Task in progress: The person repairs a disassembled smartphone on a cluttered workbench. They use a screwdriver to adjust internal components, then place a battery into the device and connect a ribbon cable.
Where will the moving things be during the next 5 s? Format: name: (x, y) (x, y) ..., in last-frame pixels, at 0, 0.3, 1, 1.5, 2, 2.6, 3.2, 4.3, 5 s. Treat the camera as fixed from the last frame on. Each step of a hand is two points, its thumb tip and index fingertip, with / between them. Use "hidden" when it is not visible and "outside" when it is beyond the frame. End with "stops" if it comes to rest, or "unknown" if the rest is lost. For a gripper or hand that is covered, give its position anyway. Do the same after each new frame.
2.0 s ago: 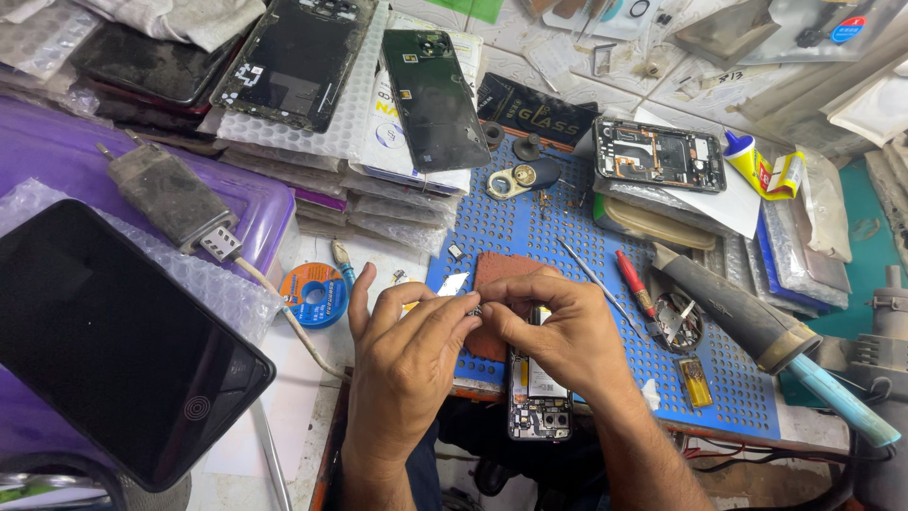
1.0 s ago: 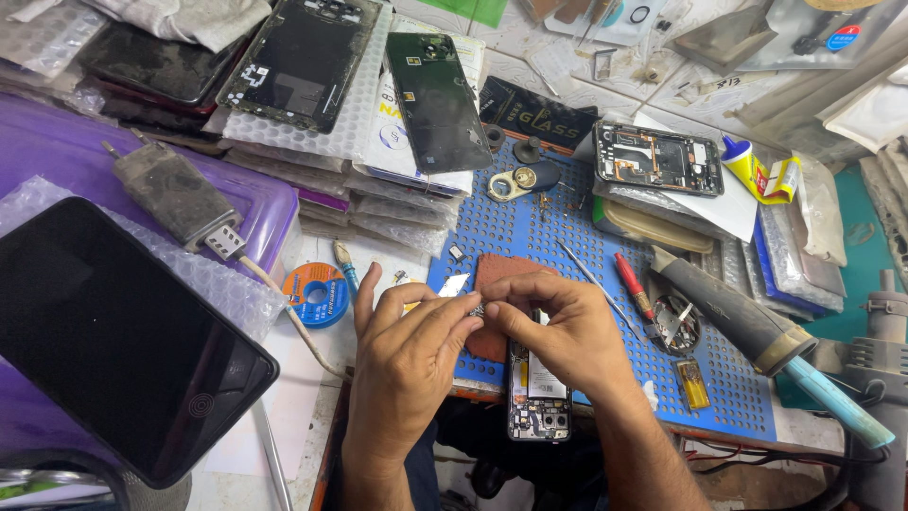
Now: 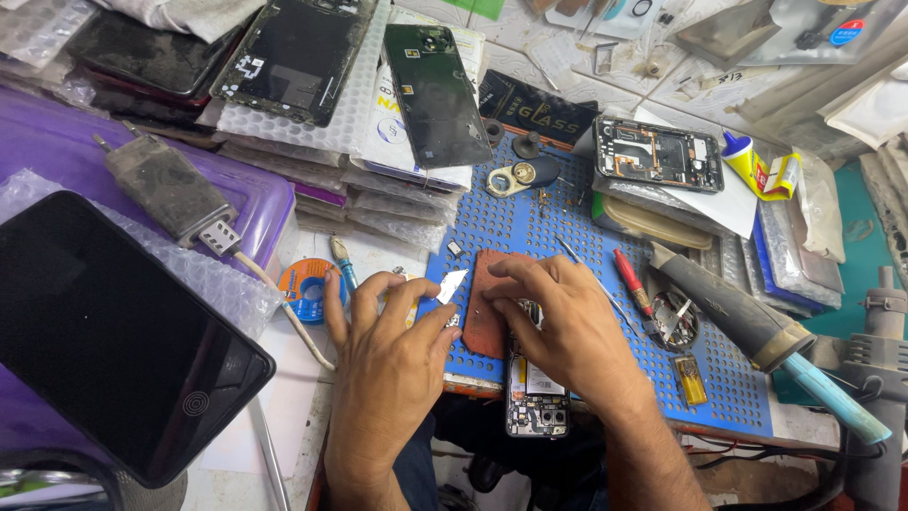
red-handled screwdriver: (637, 290) (637, 290) (651, 281) (643, 279) (665, 304) (622, 306) (549, 294) (554, 307) (626, 274)
left hand: (455, 336)/(451, 312) (459, 333)/(450, 303) (483, 314)/(486, 300) (498, 316)/(499, 302) (502, 319)/(506, 303) (475, 324)/(482, 298) (484, 330)/(479, 297) (491, 330)/(476, 323) (516, 367)/(502, 314)
right hand: (500, 309)/(499, 268) (623, 272)/(642, 236) (653, 301)/(665, 278) (646, 299)/(658, 281) (665, 324)/(678, 302) (599, 322)/(694, 293) (535, 313)/(592, 271) (541, 324)/(605, 285) (608, 288)/(690, 257)

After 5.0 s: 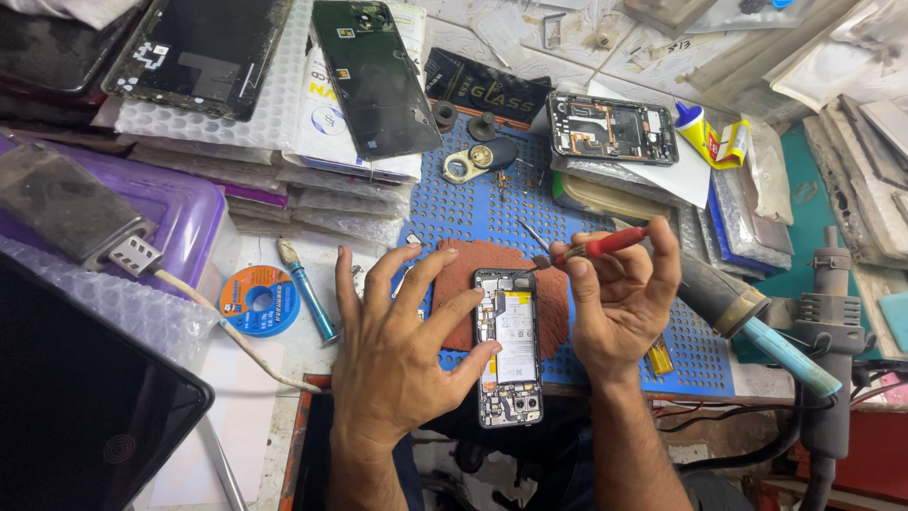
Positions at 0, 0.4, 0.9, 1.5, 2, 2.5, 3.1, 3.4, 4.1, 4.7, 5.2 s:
red-handled screwdriver: (596, 248) (589, 244) (572, 251) (563, 253) (562, 254) (571, 257) (569, 252) (568, 248) (566, 251) (576, 261) (569, 250)
right hand: (579, 263)/(657, 227) (568, 265)/(639, 217) (555, 271)/(619, 227) (542, 275)/(593, 230) (535, 274)/(593, 241) (542, 267)/(614, 241) (556, 272)/(605, 236) (554, 265)/(599, 227) (549, 274)/(598, 232) (544, 271)/(610, 238) (546, 271)/(596, 226)

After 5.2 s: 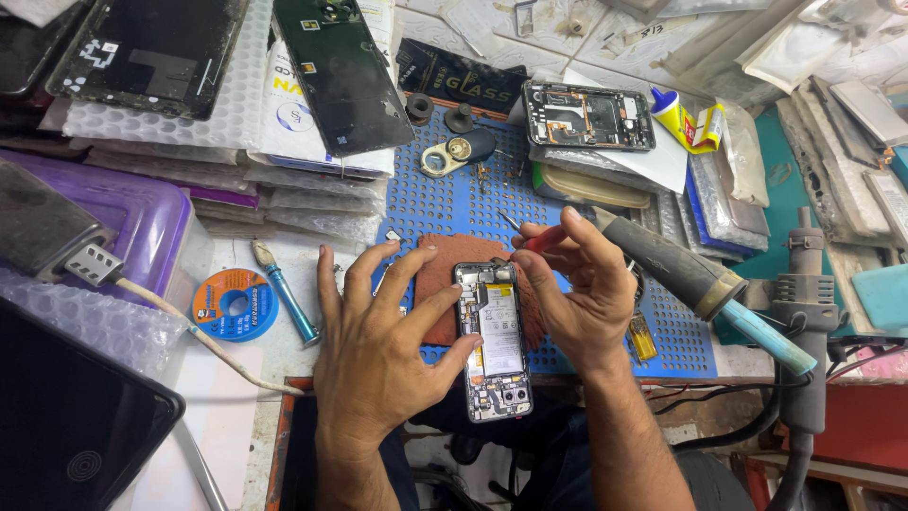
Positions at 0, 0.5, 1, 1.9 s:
red-handled screwdriver: (542, 241) (531, 248) (487, 262) (504, 283)
left hand: (476, 346)/(456, 298) (457, 341)/(420, 253) (438, 333)/(418, 263) (446, 322)/(426, 317)
right hand: (521, 264)/(566, 217) (519, 269)/(583, 210) (481, 283)/(529, 226) (499, 298)/(554, 250)

